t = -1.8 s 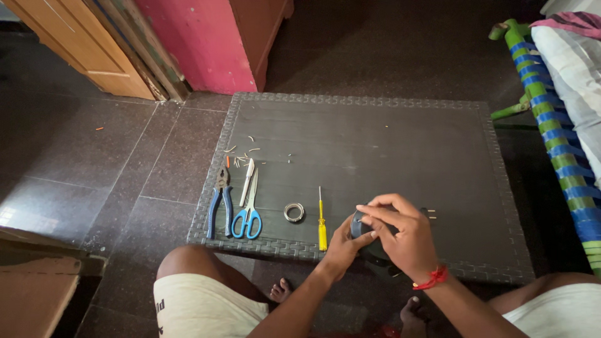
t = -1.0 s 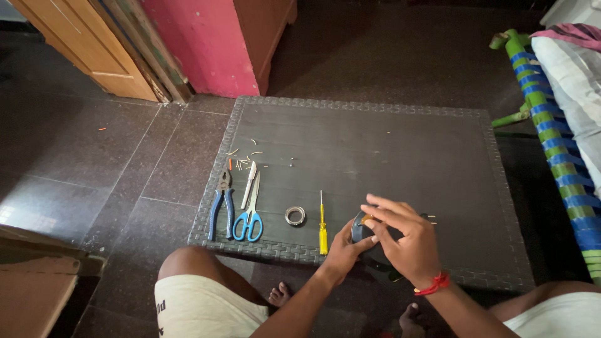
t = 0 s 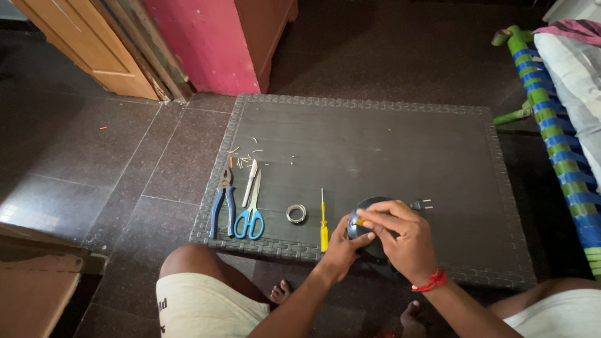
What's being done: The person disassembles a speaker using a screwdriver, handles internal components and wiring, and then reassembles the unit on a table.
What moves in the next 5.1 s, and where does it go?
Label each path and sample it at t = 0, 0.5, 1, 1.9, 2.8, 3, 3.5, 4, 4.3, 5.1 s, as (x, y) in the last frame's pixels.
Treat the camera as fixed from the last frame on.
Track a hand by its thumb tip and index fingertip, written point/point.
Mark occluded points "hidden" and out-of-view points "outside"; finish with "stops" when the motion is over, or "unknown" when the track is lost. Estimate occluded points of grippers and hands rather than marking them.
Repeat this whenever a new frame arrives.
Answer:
black round extension reel body: (376, 230) (375, 230) (375, 229) (372, 219) (370, 214) (376, 218) (377, 225) stops
amber tester screwdriver: (362, 221) (363, 218) (362, 218) (383, 218) (427, 220) (424, 218) (416, 203) (384, 212) (379, 209) (373, 213)
left hand: (373, 235)/(367, 215) (373, 235)/(366, 216) (374, 234)/(364, 215) (365, 222)/(354, 203) (355, 216)/(349, 209) (373, 235)/(359, 207) (364, 222)/(363, 210) (365, 232)/(357, 214) (361, 223)/(359, 210) (368, 227)/(362, 207)
right hand: (369, 222)/(360, 211) (370, 220)/(361, 207) (371, 218)/(362, 202) (389, 205)/(389, 190) (448, 195)/(442, 188) (451, 194)/(440, 189) (440, 190)/(432, 184) (391, 212)/(386, 201) (384, 213)/(381, 200) (375, 215)/(376, 201)

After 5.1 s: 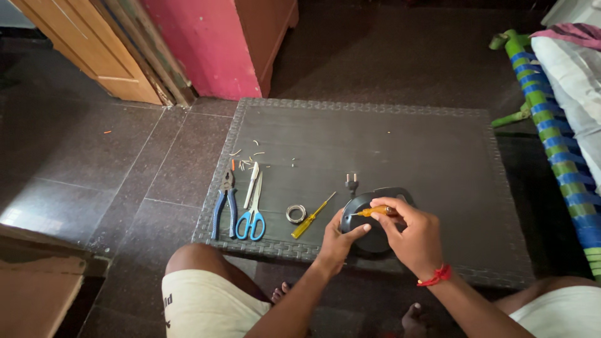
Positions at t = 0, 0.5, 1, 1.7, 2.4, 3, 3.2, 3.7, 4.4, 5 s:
amber tester screwdriver: (372, 211) (357, 219) (354, 216) (359, 209) stops
right hand: (374, 213)/(375, 200) (363, 224)/(355, 209) (354, 214)/(351, 190) (364, 206)/(358, 185) (358, 208)/(352, 194) (364, 206)/(356, 191) (357, 208)/(352, 198) (359, 205)/(356, 194) stops

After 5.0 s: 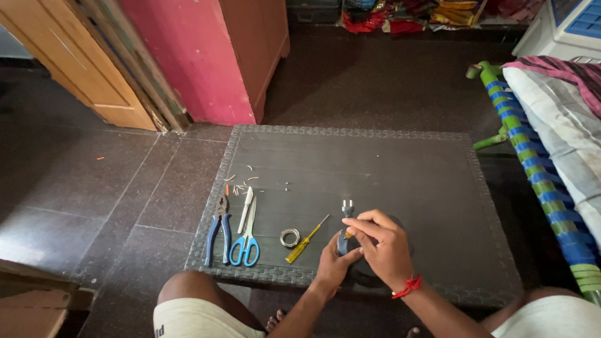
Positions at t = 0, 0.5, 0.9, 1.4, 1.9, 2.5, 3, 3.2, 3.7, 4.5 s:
black round extension reel body: (371, 248) (373, 248) (374, 247) (373, 247) (372, 248) (373, 249) (370, 250) (370, 247) (366, 242) (370, 229)
amber tester screwdriver: (348, 235) (350, 233) (350, 231) (349, 230) (349, 230) (350, 234) (375, 216) (437, 223) (429, 262) (429, 262)
yellow screwdriver: (305, 241) (305, 241) (305, 241) (305, 241) (305, 241) (305, 241) (305, 241) (305, 241) (305, 241) (294, 253)
left hand: (363, 251)/(356, 232) (363, 250)/(355, 230) (363, 250)/(356, 231) (362, 250)/(356, 232) (362, 250)/(356, 231) (362, 251)/(356, 231) (363, 250)/(358, 234) (358, 248)/(355, 230) (348, 241)/(349, 224) (319, 223)/(321, 215)
right hand: (350, 228)/(344, 219) (353, 227)/(347, 215) (354, 228)/(345, 216) (355, 228)/(345, 217) (357, 228)/(348, 216) (352, 229)/(346, 222) (392, 203)/(380, 198) (459, 192)/(447, 181) (409, 222)/(399, 218) (409, 223)/(403, 229)

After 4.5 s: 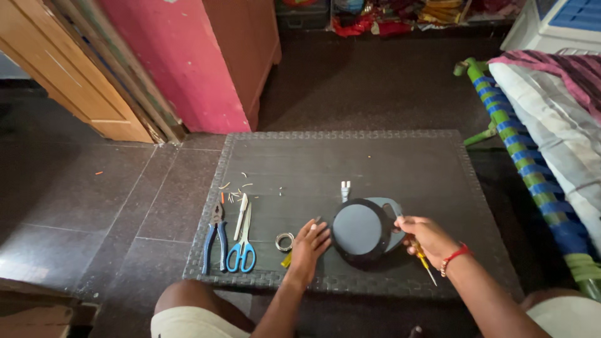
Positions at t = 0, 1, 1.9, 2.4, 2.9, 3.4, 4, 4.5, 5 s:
black round extension reel body: (363, 230) (363, 216) (359, 215) (359, 214) (358, 215) (355, 217) (353, 218) (334, 196) (326, 185)
peach plastic ring cover: hidden (361, 223) (358, 220) (358, 220) (358, 220) (355, 219) (418, 187) (440, 205) (440, 205)
amber tester screwdriver: (423, 259) (421, 264) (422, 266) (423, 267) hidden hidden (432, 245) (437, 266) (424, 212)
yellow screwdriver: (288, 258) (288, 245) stops
left hand: (313, 226)/(315, 219) (344, 245)/(352, 242) (340, 238)/(351, 234) (342, 240)/(350, 241) (343, 240)/(351, 238) (340, 241)/(347, 238) (335, 238)/(340, 234) (307, 218)/(318, 212) (303, 206)/(310, 207)
right hand: (401, 221)/(395, 228) (368, 254)/(368, 249) (363, 244)/(365, 241) (360, 250)/(362, 233) (357, 248)/(365, 248) (362, 235)/(366, 236) (450, 200)/(439, 202) (440, 231)/(434, 232) (440, 201)/(424, 203)

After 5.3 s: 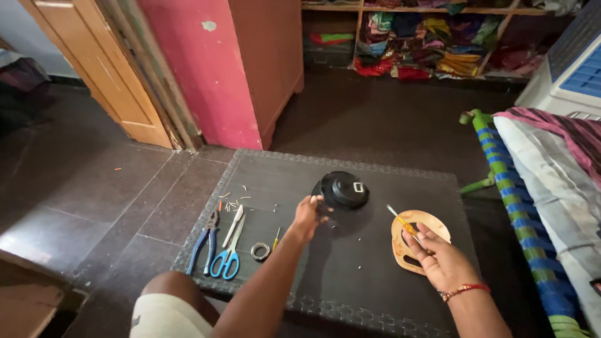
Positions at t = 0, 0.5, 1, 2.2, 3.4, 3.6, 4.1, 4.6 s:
amber tester screwdriver: (407, 226) (396, 239) (381, 236) (387, 249) (382, 249) stops
left hand: (316, 197)/(323, 198) (328, 205)/(315, 197) (368, 250)/(353, 223) (349, 262)/(353, 248) (344, 272)/(343, 247) (321, 247)/(312, 223) (294, 220)/(281, 201) (273, 219)/(259, 202)
right hand: (424, 237)/(418, 228) (406, 242)/(395, 236) (379, 249)/(377, 240) (373, 274)/(375, 261) (359, 280)/(367, 259) (354, 278)/(363, 257) (344, 279)/(354, 255) (337, 282)/(351, 258)

